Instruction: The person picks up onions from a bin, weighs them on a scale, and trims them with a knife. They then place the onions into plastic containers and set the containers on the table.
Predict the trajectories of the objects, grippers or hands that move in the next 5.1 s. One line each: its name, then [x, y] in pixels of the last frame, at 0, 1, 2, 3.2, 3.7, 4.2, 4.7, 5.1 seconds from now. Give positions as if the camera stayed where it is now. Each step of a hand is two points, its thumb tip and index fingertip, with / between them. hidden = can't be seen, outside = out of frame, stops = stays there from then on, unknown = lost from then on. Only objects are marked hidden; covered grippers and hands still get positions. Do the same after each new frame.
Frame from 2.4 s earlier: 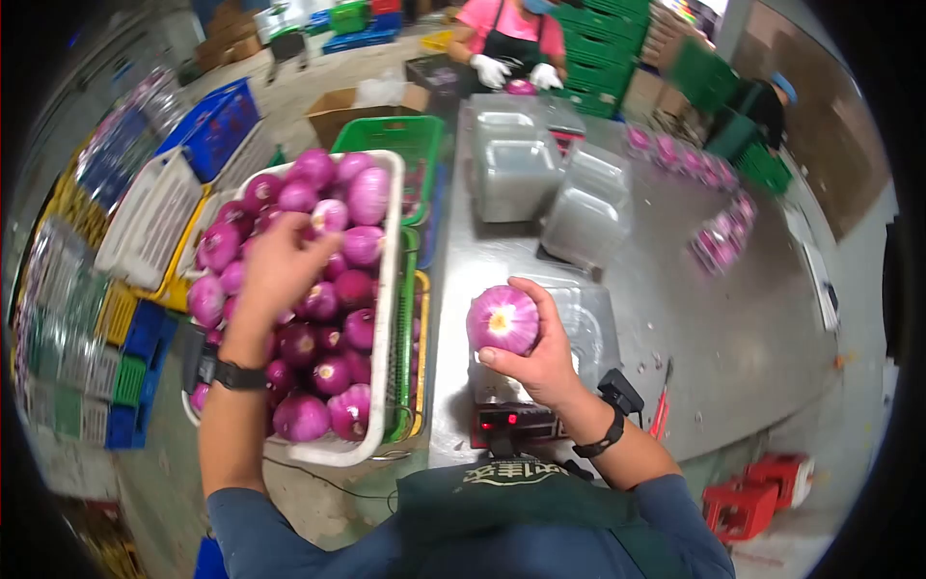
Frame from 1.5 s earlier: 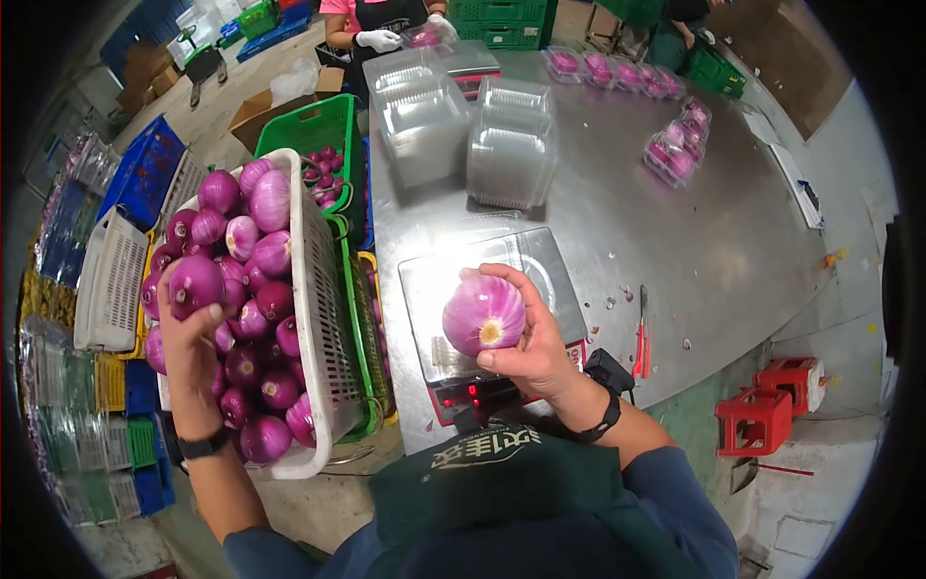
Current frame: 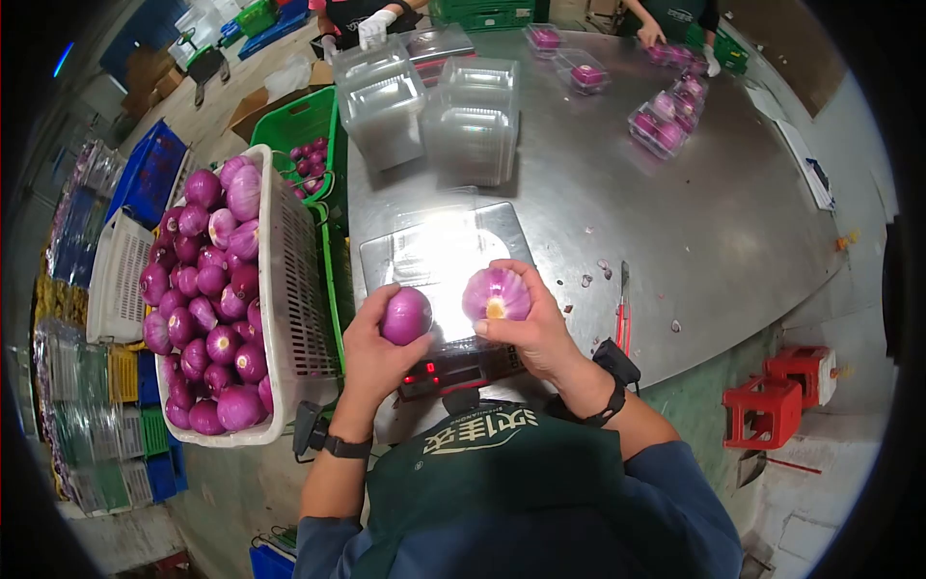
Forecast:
red onion with pale root end: [496, 297] [451, 308] [505, 296] [646, 146] [659, 140] stops
small red onion: [405, 314] [398, 327] [459, 298] [627, 133] [638, 127] stops
clear plastic clamshell container: [446, 275] [446, 275] [482, 290] [637, 140] [648, 133] stops
left hand: [431, 334]/[401, 293] [326, 335]/[335, 335] [439, 326]/[433, 305] [285, 371]/[263, 392] [285, 375]/[264, 386] [299, 372]/[267, 374] [233, 196]/[210, 193] [257, 181]/[225, 187]
right hand: [483, 330]/[490, 269] [482, 247]/[497, 228] [540, 309]/[547, 282] [641, 146]/[645, 127] [638, 253]/[651, 252] [574, 268]/[577, 252] [466, 113]/[473, 117] [471, 116]/[485, 126]

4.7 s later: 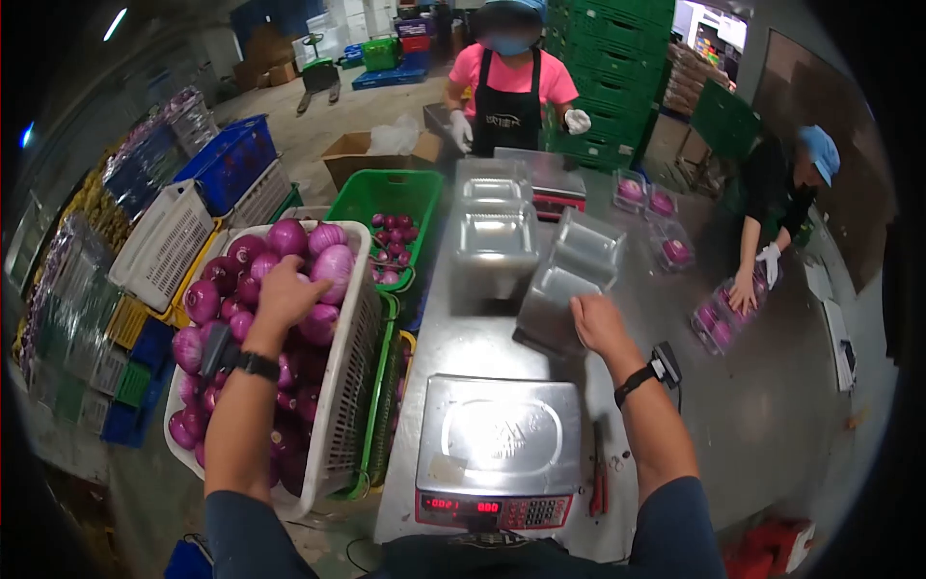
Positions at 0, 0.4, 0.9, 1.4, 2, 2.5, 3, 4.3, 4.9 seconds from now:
large pale red onion: [331, 271] [314, 272] [317, 252] [419, 434] [545, 464] [479, 468] [488, 465] [488, 465] [554, 473]
clear plastic clamshell container: [570, 279] [564, 282] [493, 431] [478, 488] [493, 457] [491, 452] [490, 450] [489, 465] [554, 476]
left hand: [325, 282]/[299, 262] [353, 275]/[315, 258] [310, 244]/[309, 242] [391, 439]/[408, 409] [450, 487]/[427, 462] [447, 487]/[440, 468] [414, 485]/[409, 475] [392, 455]/[385, 446] [546, 480]/[523, 448]
right hand: [577, 297]/[581, 299] [577, 295]/[584, 306] [506, 479]/[515, 478] [436, 521]/[458, 447] [588, 460]/[541, 446] [471, 494]/[492, 447] [547, 416]/[563, 400] [576, 490]/[581, 482] [589, 500]/[603, 466]

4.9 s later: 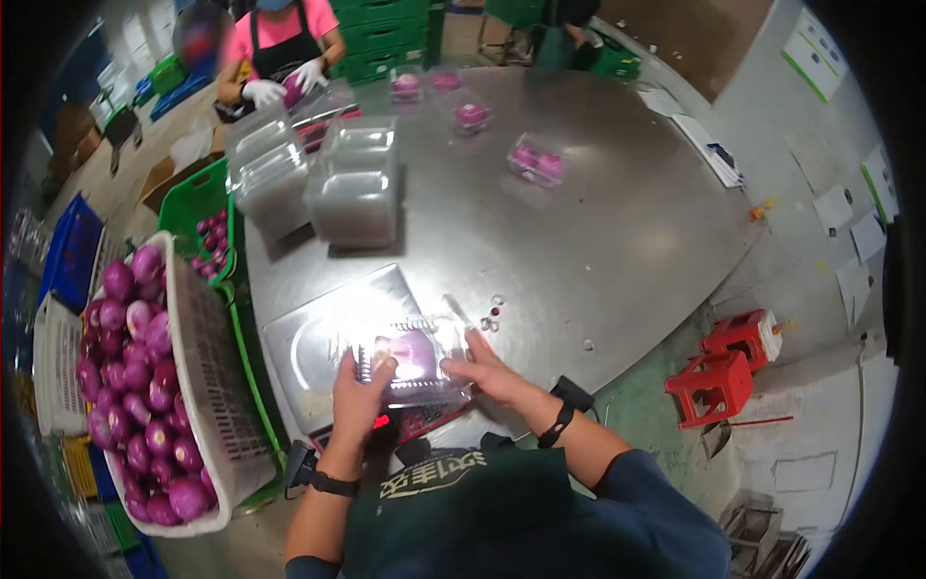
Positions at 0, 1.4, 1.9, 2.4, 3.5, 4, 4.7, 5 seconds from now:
large pale red onion: [409, 356] hidden [571, 127] stops
clear plastic clamshell container: [411, 359] hidden [570, 129] stops
round red onion: [188, 498] [188, 498] [188, 498] [175, 501] [202, 465] [342, 350] [337, 357] [337, 357]
clear plastic clamshell container: hidden hidden [353, 166] [359, 126] [344, 342] stops

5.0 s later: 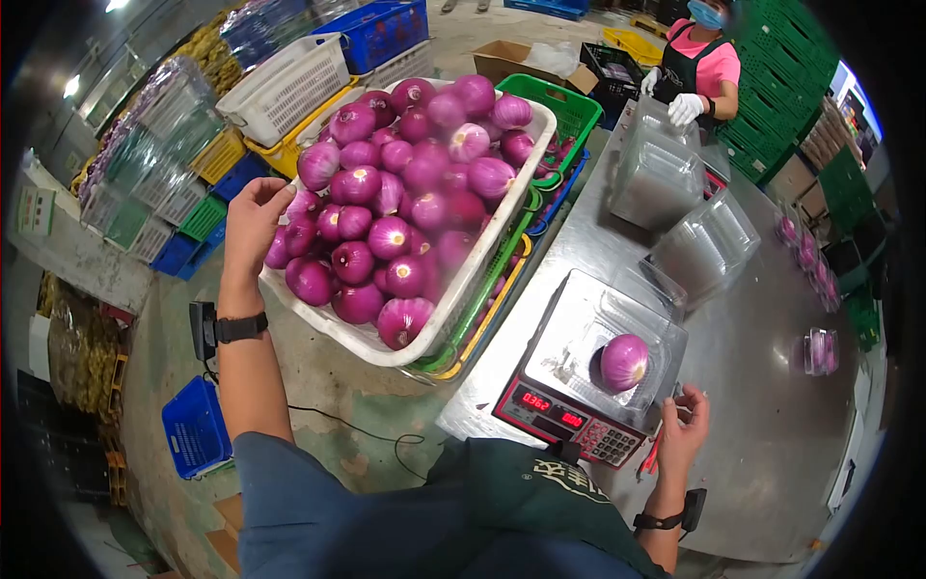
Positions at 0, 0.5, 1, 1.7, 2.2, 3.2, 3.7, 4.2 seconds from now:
round red onion: [624, 362] [624, 362] [624, 362] [645, 361] [669, 398] [626, 366] stops
oval red onion: [489, 178] [489, 178] [502, 176] [506, 248] [578, 335] [603, 414] [660, 469] [681, 513]
red-handled knife: [654, 446] [654, 446] [654, 446] [654, 446] [659, 441] [670, 430] [693, 499] [665, 540]
left hand: [291, 188]/[286, 185] [424, 184]/[416, 162] [504, 189]/[511, 165] [467, 205]/[528, 225] [553, 292]/[603, 320] [607, 383]/[617, 387] [661, 467]/[680, 448] [684, 521]/[699, 496]
right hand: [668, 402]/[683, 389] [659, 396]/[673, 384] [673, 404]/[685, 395] [630, 374]/[669, 340] [689, 408]/[693, 370] [660, 452]/[672, 449] [665, 511]/[680, 502] [651, 547]/[670, 542]

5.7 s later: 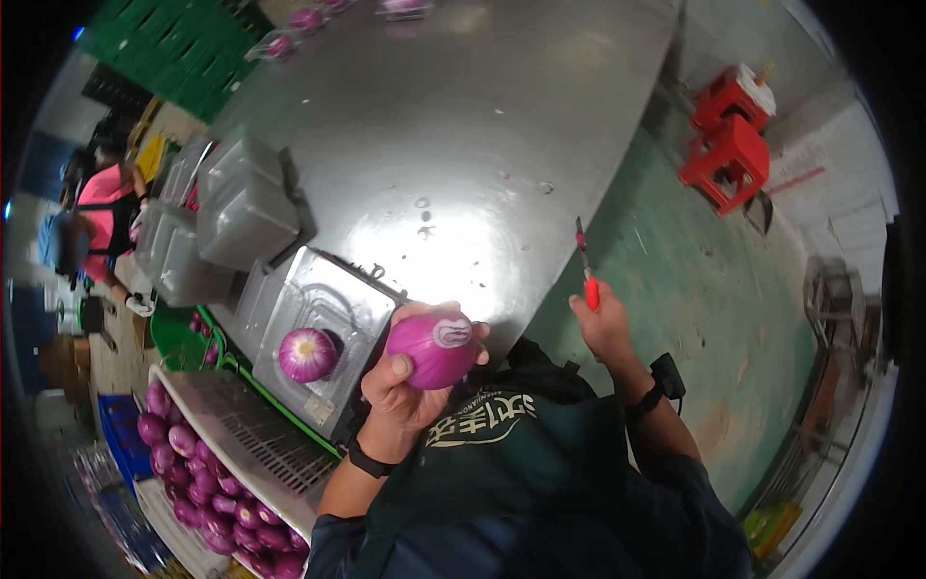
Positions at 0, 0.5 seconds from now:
oval red onion: [431, 347] [287, 454]
red-handled knife: [587, 272] [449, 259]
left hand: [404, 366]/[428, 305] [296, 478]/[270, 438]
right hand: [576, 299]/[586, 286] [370, 312]/[360, 276]

